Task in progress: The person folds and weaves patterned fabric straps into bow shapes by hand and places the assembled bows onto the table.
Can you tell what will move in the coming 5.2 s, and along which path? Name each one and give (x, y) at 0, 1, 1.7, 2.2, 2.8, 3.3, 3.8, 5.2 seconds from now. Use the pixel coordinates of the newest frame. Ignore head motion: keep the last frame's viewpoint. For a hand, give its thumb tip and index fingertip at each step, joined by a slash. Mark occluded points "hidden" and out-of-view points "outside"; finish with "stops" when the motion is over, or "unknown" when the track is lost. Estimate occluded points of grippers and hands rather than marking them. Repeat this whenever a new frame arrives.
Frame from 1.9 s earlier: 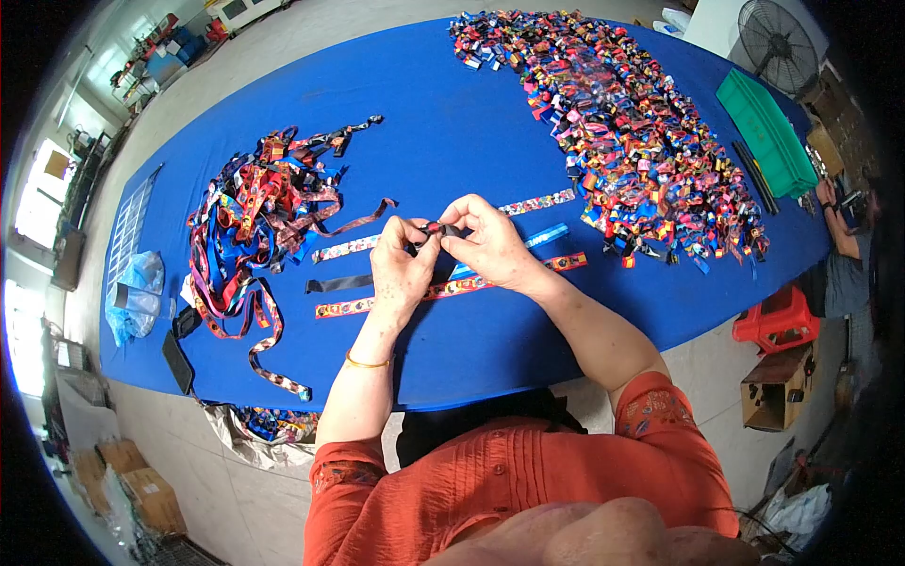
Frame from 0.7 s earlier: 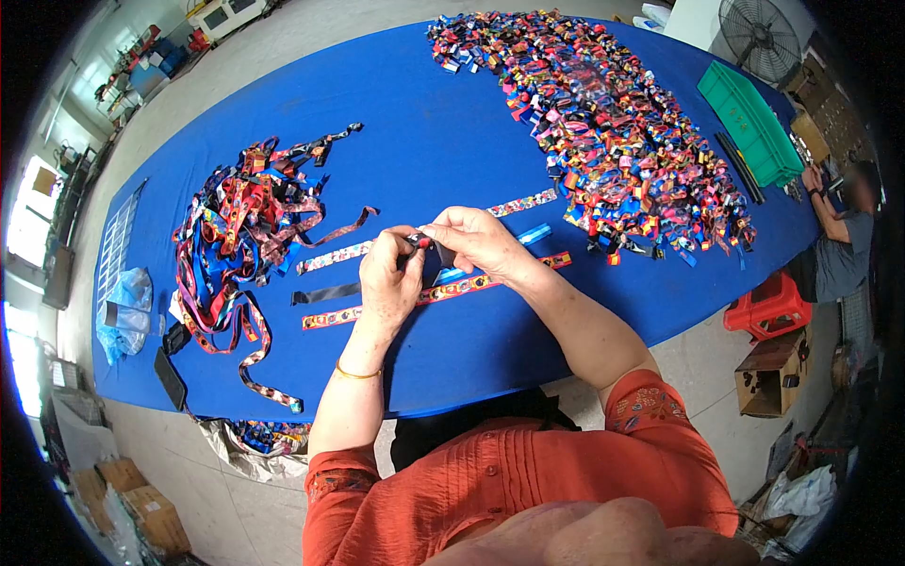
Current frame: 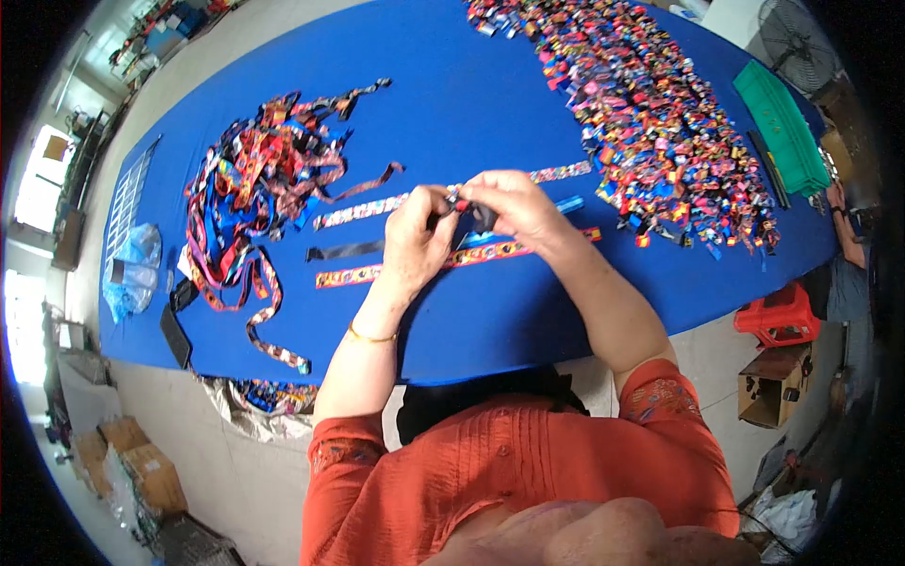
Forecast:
black printed fabric strap bow: (467, 208) (455, 201) (455, 188) (450, 195) (446, 194) (449, 208) (452, 209) (443, 195)
left hand: (451, 210)/(439, 209) (450, 213)/(438, 211) (436, 189)/(449, 189) (432, 196)/(442, 185) (452, 200)/(452, 185) (448, 204)/(449, 208) (448, 209)/(449, 213) (426, 184)/(426, 188)
right hand: (466, 183)/(460, 196) (466, 192)/(469, 192) (475, 180)/(475, 177) (469, 187)/(471, 181) (462, 193)/(469, 184) (465, 191)/(466, 187) (464, 199)/(465, 196) (461, 189)/(458, 182)

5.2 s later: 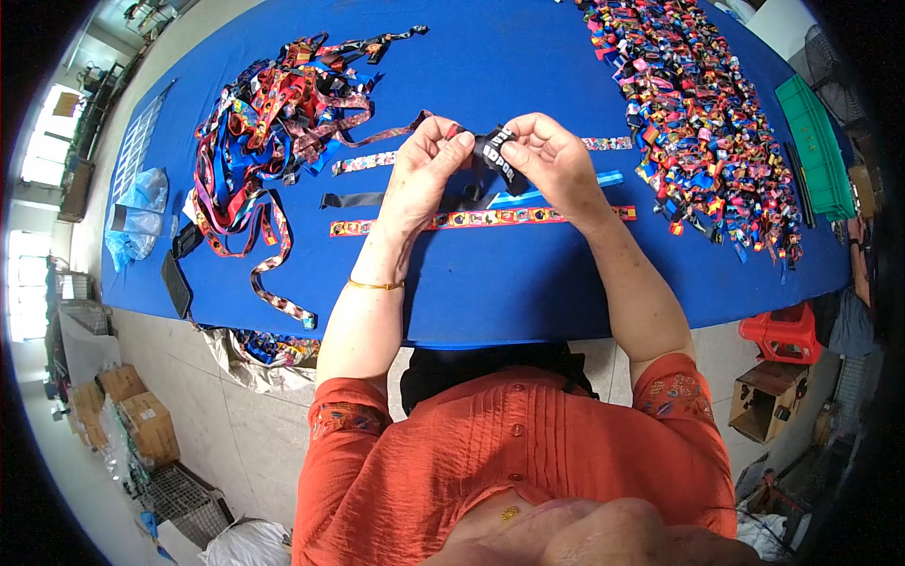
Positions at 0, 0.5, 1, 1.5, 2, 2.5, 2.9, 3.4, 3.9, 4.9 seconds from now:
left hand: (467, 134)/(465, 139) (474, 140)/(467, 144) (478, 142)/(470, 146) (480, 146)/(471, 151) (483, 143)/(477, 142) (479, 141)/(477, 149) (485, 140)/(487, 146) (484, 140)/(480, 148) (483, 146)/(479, 147) (480, 144)/(488, 138)
right hand: (504, 144)/(501, 137) (507, 146)/(506, 142) (511, 149)/(509, 142) (527, 132)/(528, 125) (497, 153)/(503, 125) (492, 161)/(495, 131) (496, 161)/(498, 129) (508, 150)/(504, 128) (513, 148)/(507, 126) (517, 131)/(510, 139)

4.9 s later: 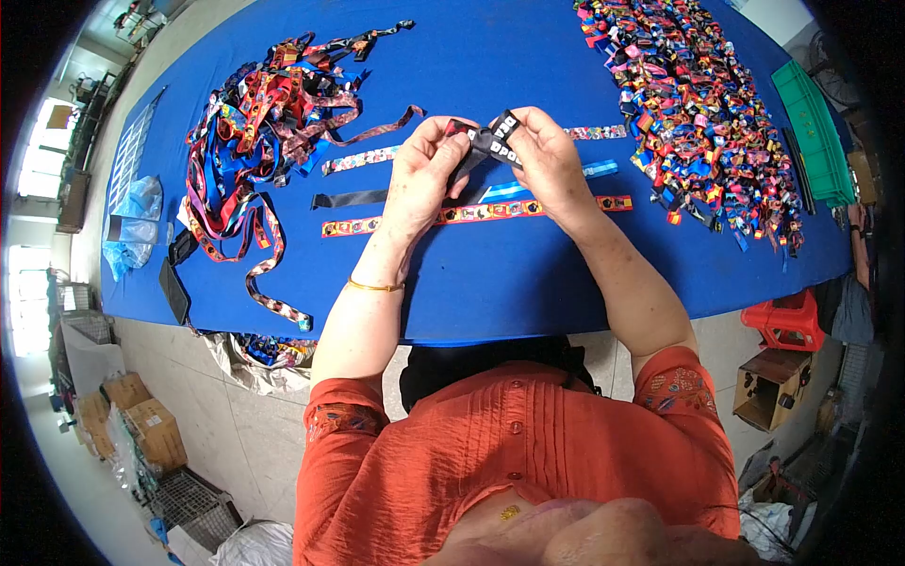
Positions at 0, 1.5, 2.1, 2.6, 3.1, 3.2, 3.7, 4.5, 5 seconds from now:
left hand: (467, 138)/(475, 131) (452, 123)/(479, 126) (446, 123)/(474, 109) (449, 118)/(491, 120) (454, 124)/(488, 127) (454, 125)/(487, 130) (446, 121)/(479, 130) (436, 115)/(467, 135) (467, 129)/(465, 143)
right hand: (505, 123)/(498, 131) (515, 116)/(495, 124) (519, 118)/(482, 127) (523, 122)/(485, 124) (494, 146)/(482, 107) (493, 146)/(483, 106) (510, 131)/(485, 109) (492, 148)/(482, 147) (484, 145)/(481, 145)

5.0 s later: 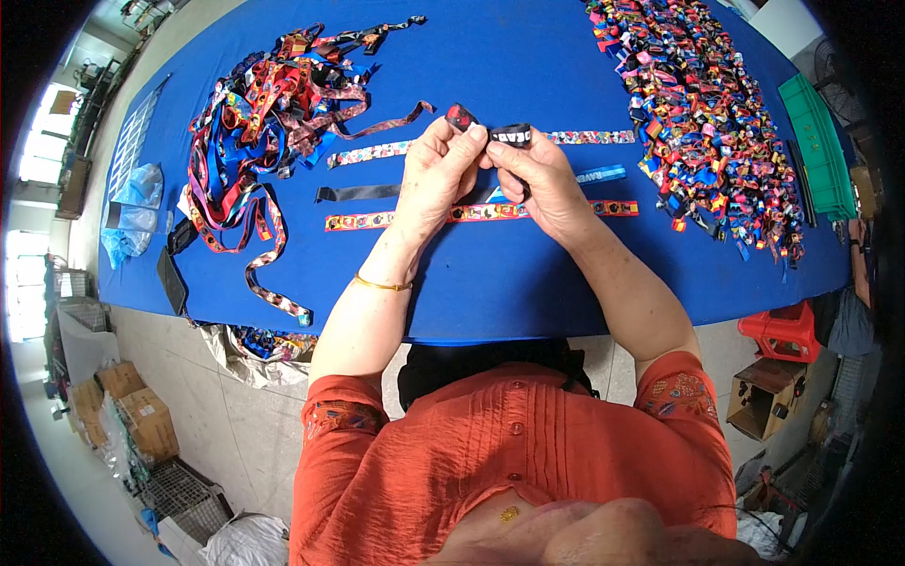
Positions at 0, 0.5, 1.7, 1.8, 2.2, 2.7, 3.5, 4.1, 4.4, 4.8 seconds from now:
black printed fabric strap bow: (485, 134) (485, 133) (485, 124) (486, 125) (490, 128) (491, 131) (492, 129) (465, 121) (485, 134) (504, 125)
left hand: (480, 127)/(477, 142) (480, 131)/(480, 138) (483, 133)/(489, 128) (474, 129)/(482, 132) (474, 131)/(482, 138) (484, 140)/(491, 140) (482, 139)/(493, 138) (455, 116)/(465, 127) (477, 136)/(476, 143) (475, 137)/(483, 130)
right hand: (497, 144)/(493, 144) (496, 145)/(489, 148) (497, 146)/(495, 136) (515, 131)/(516, 120) (509, 132)/(508, 128) (500, 135)/(498, 139) (508, 131)/(505, 134) (497, 144)/(498, 141) (503, 135)/(502, 131) (515, 123)/(518, 125)

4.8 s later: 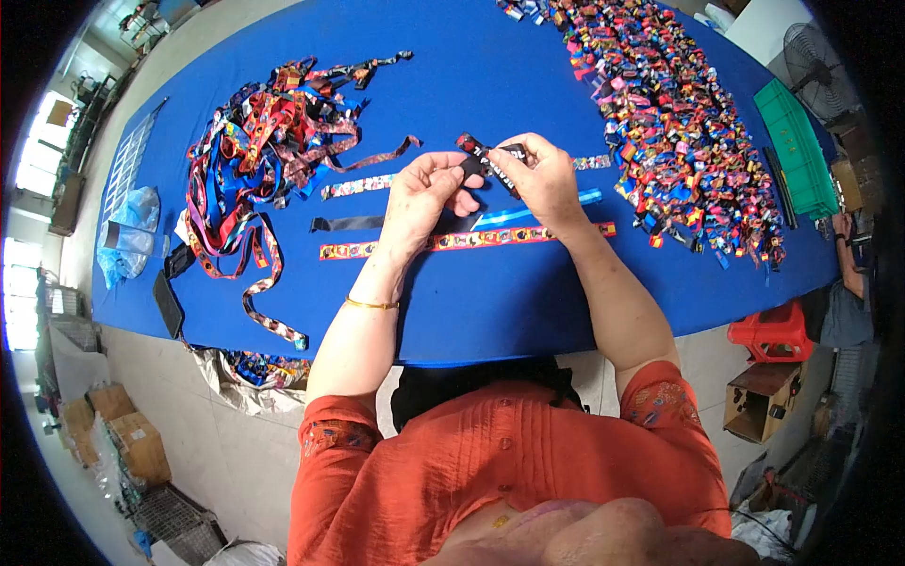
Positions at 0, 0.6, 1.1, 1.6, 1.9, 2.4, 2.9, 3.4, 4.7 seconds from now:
black printed fabric strap bow: (485, 157) (489, 131) (486, 129) (485, 130) (486, 129) (490, 132) (449, 151) (459, 167) (454, 166)
left hand: (459, 169)/(466, 163) (436, 160)/(437, 151) (423, 159)/(427, 154) (429, 163)/(435, 158) (435, 163)/(439, 160) (433, 160)/(436, 157) (443, 155)/(440, 149) (461, 169)/(459, 181) (450, 160)/(446, 170)
right hand: (495, 155)/(499, 156) (496, 126)/(512, 122) (502, 119)/(501, 116) (504, 136)/(499, 132) (507, 132)/(503, 129) (515, 122)/(523, 118) (470, 132)/(471, 134) (462, 154)/(465, 151) (464, 156)/(466, 156)

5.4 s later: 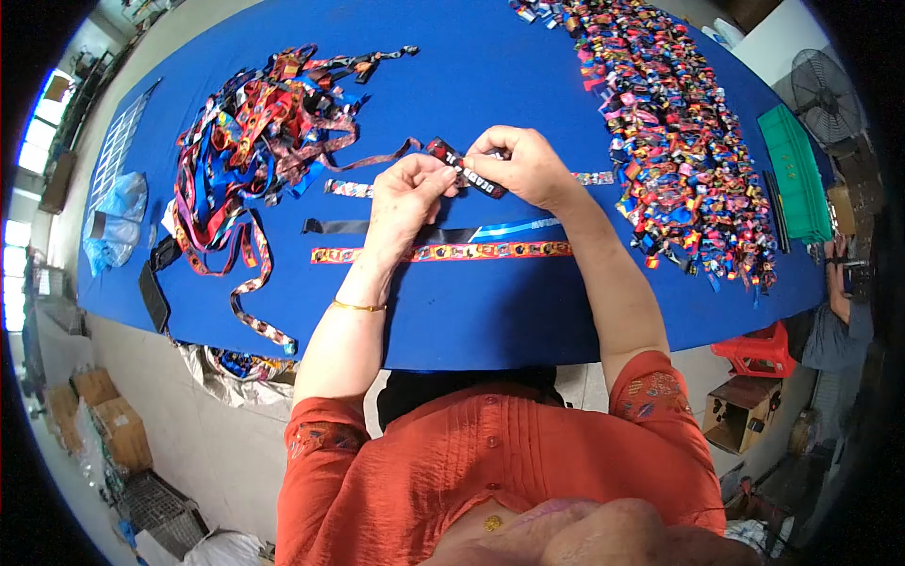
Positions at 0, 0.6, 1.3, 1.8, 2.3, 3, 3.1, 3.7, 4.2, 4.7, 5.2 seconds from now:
black printed fabric strap bow: (461, 166) (492, 143) (498, 140) (499, 142) (499, 143) (493, 138) stops
right hand: (470, 160)/(470, 163) (503, 139)/(508, 142) (528, 159)/(540, 151) (517, 152)/(528, 151) (528, 177)/(541, 168) (522, 140)/(524, 139) (511, 139)/(503, 130) (508, 153)/(495, 142) (650, 263)/(633, 236) (728, 493)/(741, 482) (715, 507)/(735, 492)

